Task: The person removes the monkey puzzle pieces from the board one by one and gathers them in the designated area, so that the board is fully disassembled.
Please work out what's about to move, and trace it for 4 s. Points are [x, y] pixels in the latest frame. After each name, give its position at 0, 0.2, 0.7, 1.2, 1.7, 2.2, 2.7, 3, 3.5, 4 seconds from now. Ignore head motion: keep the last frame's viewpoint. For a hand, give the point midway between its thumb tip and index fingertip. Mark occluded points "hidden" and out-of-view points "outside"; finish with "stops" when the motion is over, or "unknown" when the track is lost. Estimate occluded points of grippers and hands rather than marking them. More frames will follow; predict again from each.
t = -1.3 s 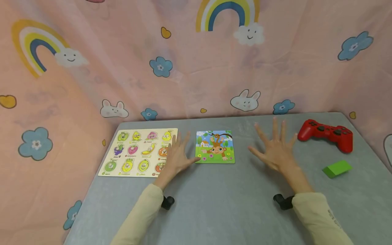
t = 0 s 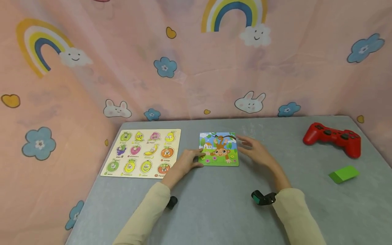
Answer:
right hand: [242, 142] [236, 140] [228, 136] [219, 136] [216, 138] [213, 139] stops

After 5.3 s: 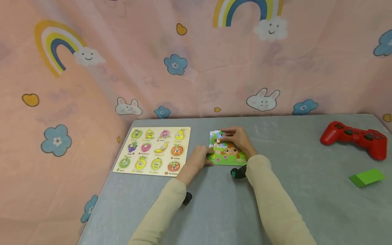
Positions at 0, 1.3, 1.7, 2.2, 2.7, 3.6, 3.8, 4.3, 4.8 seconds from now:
jigsaw corner piece with sky and tree: [216, 135] [231, 135] [235, 135] [244, 136] [253, 137] [256, 136] stops
right hand: [226, 135] [239, 136] [244, 136] [253, 136] [262, 136] [265, 136] [265, 136] [265, 137] [268, 134]

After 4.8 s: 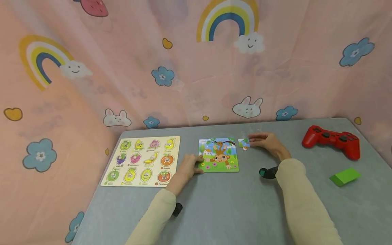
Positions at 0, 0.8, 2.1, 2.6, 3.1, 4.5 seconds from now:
right hand: [254, 139] [244, 140] [223, 145] stops

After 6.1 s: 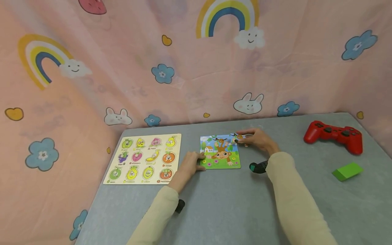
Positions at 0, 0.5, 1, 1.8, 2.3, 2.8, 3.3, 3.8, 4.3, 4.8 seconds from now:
jigsaw edge piece with monkey tail: [236, 137] [244, 137] [256, 136] [264, 136] [261, 136] [261, 138] [261, 138] stops
right hand: [243, 137] [252, 136] [265, 137] [273, 137] [269, 136] [268, 138] [268, 138] [274, 134] [272, 133] [259, 135]

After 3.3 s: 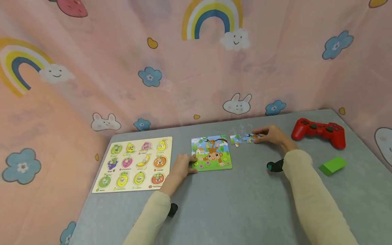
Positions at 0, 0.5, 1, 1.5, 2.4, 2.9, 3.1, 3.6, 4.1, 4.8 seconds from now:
right hand: [258, 137] [263, 133] [261, 132] [249, 134] [227, 142] stops

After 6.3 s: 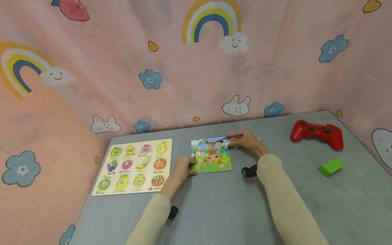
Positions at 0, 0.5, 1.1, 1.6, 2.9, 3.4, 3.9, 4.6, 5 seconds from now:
jigsaw corner piece with branch: [225, 142] [231, 141] [239, 141] [246, 140] [267, 138] stops
right hand: [232, 140] [238, 139] [247, 139] [255, 138] [275, 136] [274, 136] [274, 136] [275, 131] [266, 134]

